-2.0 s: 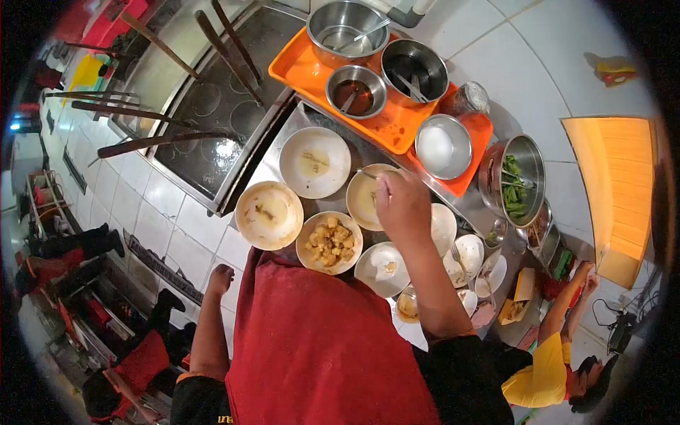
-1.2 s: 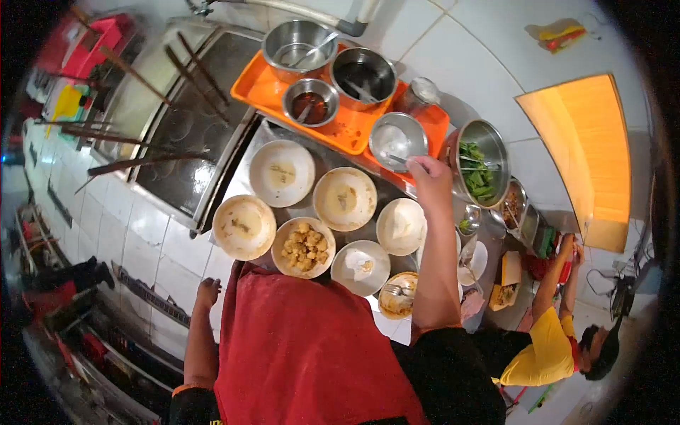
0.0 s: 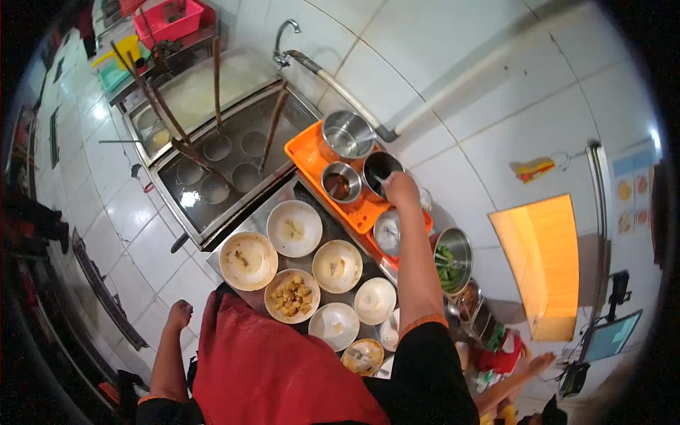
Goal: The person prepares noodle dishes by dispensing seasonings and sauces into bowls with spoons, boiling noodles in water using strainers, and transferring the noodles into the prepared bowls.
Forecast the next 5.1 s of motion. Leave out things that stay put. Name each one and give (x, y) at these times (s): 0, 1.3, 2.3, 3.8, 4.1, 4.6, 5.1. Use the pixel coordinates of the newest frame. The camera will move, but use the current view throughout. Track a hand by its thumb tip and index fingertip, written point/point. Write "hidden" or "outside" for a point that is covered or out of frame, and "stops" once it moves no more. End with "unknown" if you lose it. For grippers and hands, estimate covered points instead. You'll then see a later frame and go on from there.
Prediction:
metal sauce ladle: (381, 181) (391, 253) (392, 198) (335, 229) (307, 240) (385, 202) (382, 179)
left hand: (188, 304)/(190, 307) (175, 292)/(175, 295) (150, 316)/(151, 317) (144, 316)/(145, 317) (138, 323)/(138, 323) (143, 329)/(145, 333) (151, 310)/(153, 311)
right hand: (385, 179)/(388, 181) (405, 263)/(401, 267) (403, 212)/(402, 219) (351, 240)/(351, 241) (314, 251)/(316, 249) (389, 222)/(389, 221) (342, 185)/(350, 194)

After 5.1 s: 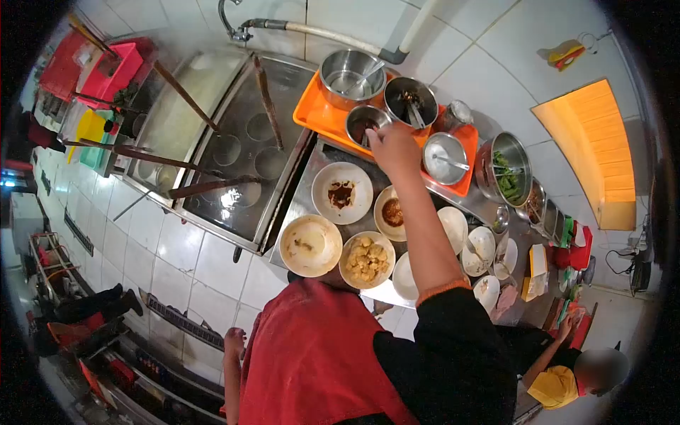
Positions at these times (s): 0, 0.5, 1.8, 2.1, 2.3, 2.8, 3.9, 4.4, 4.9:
short metal sauce spoon: (367, 137) (379, 126) (416, 218) (434, 206) (413, 182) (363, 129) (363, 129) (363, 129) hidden
left hand: (240, 328)/(242, 328) (236, 323)/(237, 324) (223, 336)/(222, 336) (229, 317)/(228, 319) (224, 319)/(224, 321) (220, 336)/(220, 336) (284, 335)/(278, 332) (334, 335)/(328, 342) (291, 378)/(290, 377)
right hand: (372, 133)/(383, 138) (385, 127)/(389, 128) (426, 224)/(427, 221) (442, 224)/(444, 218) (429, 172)/(430, 166) (400, 240)/(400, 241) (442, 336)/(442, 334) (484, 330)/(481, 329) (386, 394)/(387, 391)

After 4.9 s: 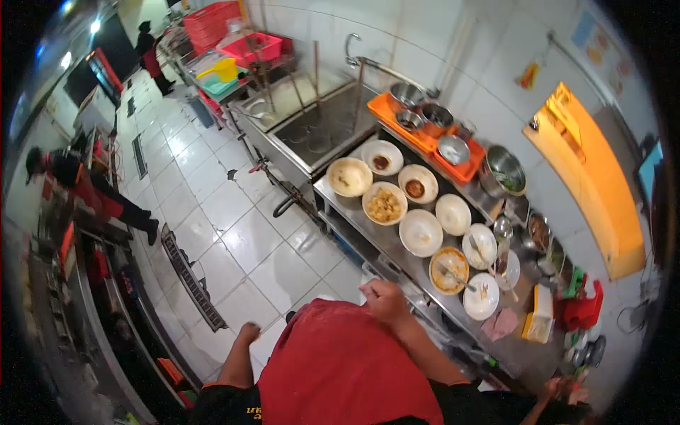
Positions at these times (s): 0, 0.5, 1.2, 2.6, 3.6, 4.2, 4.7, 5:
pair of empty wooden-handled strainers: (345, 122) (345, 122) (345, 122) (345, 122) (309, 75) outside (196, 5) (200, 18)
bunch of three empty wooden-handled strainers: (308, 136) (308, 136) (308, 136) (318, 135) (320, 115) (312, 72) (247, 1) (223, 3)
left hand: (260, 327)/(259, 329) (232, 347)/(233, 348) (199, 273)/(200, 281) (236, 83)/(240, 70) (320, 19)/(315, 28) outside outside outside/(191, 4)
right hand: (364, 286)/(367, 286) (231, 282)/(236, 279) (240, 158)/(244, 159) (334, 81)/(330, 87) (334, 49)/(334, 54) (315, 4)/(310, 12) outside outside

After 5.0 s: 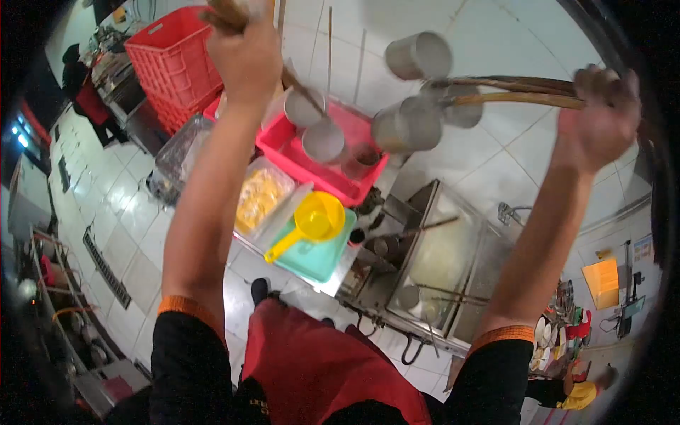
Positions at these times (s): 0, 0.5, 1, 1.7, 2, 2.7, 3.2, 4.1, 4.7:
pair of empty wooden-handled strainers: (314, 119) (299, 131) (308, 131) (307, 146) (301, 137) stops
bunch of three empty wooden-handled strainers: (427, 96) (311, 111) (329, 126) (331, 127) (341, 136) (340, 142) (346, 155) (316, 143) (350, 159)
left hand: outside/(263, 23) (277, 27)/(265, 43) (315, 7)/(305, 22) (311, 39)/(309, 38) (293, 32)/(276, 9) (354, 128)/(360, 122) (342, 108)/(342, 105) (347, 93)/(352, 89) (420, 276)/(436, 250)
right hand: (620, 76)/(611, 90) (357, 19)/(360, 34) (385, 20)/(384, 33) (398, 24)/(395, 37) (433, 39)/(429, 60) (434, 40)/(424, 65) (413, 31)/(410, 56) (354, 106)/(375, 109) (435, 345)/(433, 347)

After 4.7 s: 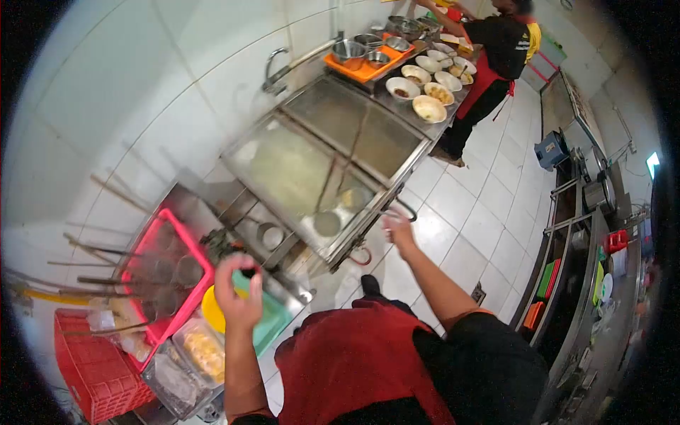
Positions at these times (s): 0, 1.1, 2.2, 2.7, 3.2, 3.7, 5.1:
pair of wooden-handled strainers with noodles: (340, 210) (338, 200) (333, 205) (337, 202) (341, 201) (342, 194) (334, 198)
long thin metal stirring rod: (380, 212) (385, 195) (387, 182) (386, 178) (387, 185) (390, 179) (373, 214)
left hand: (258, 274)/(232, 250) (340, 150)/(341, 167) (339, 132)/(341, 148) (349, 124)/(348, 144) (368, 125)/(360, 145) (370, 115)/(363, 140) (330, 148)/(327, 155)
right hand: (385, 214)/(388, 213) (383, 187)/(384, 191) (383, 182)/(384, 183) (391, 178)/(392, 179) (398, 177)/(393, 183) (408, 170)/(402, 176) (370, 205)/(371, 214)

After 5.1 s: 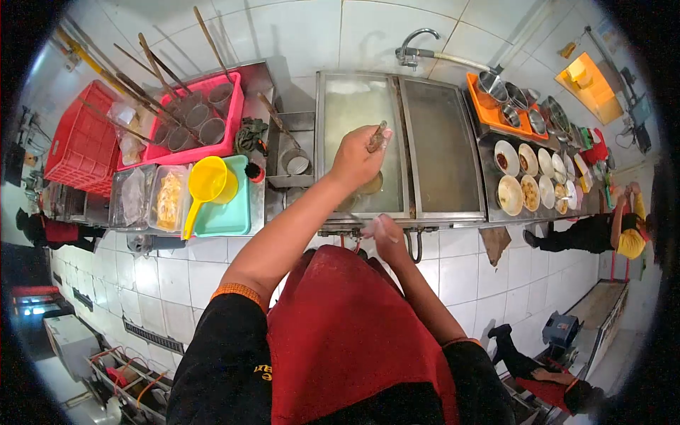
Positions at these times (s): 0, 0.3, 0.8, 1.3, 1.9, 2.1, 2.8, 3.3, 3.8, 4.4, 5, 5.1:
pair of wooden-handled strainers with noodles: (367, 183) (364, 188) (401, 184) (431, 175) (418, 173) (426, 173) (455, 172) (440, 167) (428, 162) (425, 172) (459, 152) (441, 149)
long thin metal stirring rod: (377, 223) (376, 220) (389, 224) (407, 223) (401, 208) (408, 207) (416, 214) (415, 212) (404, 208) (451, 204) (440, 196) (441, 197)
left hand: (387, 137)/(381, 140) (394, 130)/(388, 133) (411, 105)/(402, 114) (416, 102)/(408, 118) (410, 116)/(402, 137) (423, 117)/(412, 138) (457, 127)/(443, 145) (446, 136)/(430, 152) (431, 133)/(417, 149) (427, 122)/(415, 140) (483, 103)/(452, 117) (471, 91)/(443, 108)
right hand: (382, 214)/(377, 222) (385, 216)/(378, 222) (408, 230)/(402, 229) (421, 224)/(414, 223) (404, 209)/(405, 213) (414, 203)/(411, 211) (437, 215)/(431, 215) (418, 210)/(418, 209) (407, 202)/(407, 204) (455, 200)/(452, 203) (455, 225)/(448, 217) (454, 228)/(446, 216)

